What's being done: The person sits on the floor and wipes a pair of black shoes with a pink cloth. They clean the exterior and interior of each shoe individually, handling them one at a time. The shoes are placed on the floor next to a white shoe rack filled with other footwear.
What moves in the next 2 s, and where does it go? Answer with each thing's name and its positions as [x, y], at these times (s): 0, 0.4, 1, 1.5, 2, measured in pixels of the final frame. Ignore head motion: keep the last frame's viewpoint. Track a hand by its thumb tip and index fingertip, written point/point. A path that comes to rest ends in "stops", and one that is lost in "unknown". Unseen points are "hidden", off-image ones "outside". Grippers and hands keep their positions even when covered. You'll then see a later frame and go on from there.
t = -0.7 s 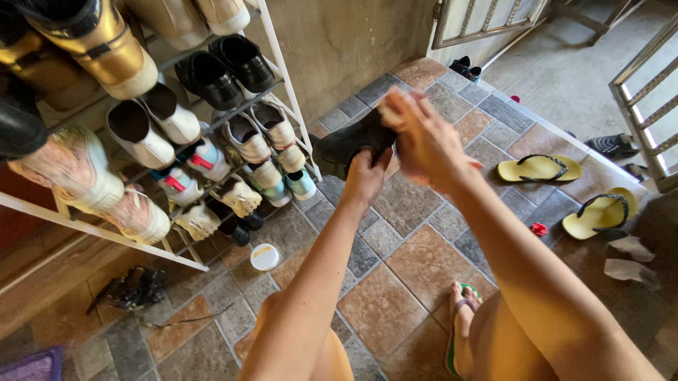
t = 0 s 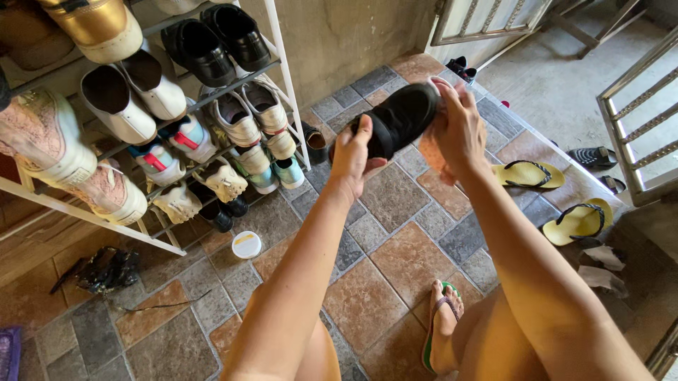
black shoe: [394, 120] [387, 119] [349, 109] [345, 127] [341, 134]
pink cloth: [436, 132] [439, 93] [386, 102] [394, 102] [373, 98]
left hand: [366, 118]/[371, 128] [358, 114]/[368, 118] [322, 124]/[326, 120] [345, 124]/[335, 118] [337, 153]/[348, 135]
right hand: [429, 116]/[427, 84] [439, 100]/[448, 58] [382, 118]/[384, 84] [389, 119]/[391, 92] [384, 112]/[385, 80]

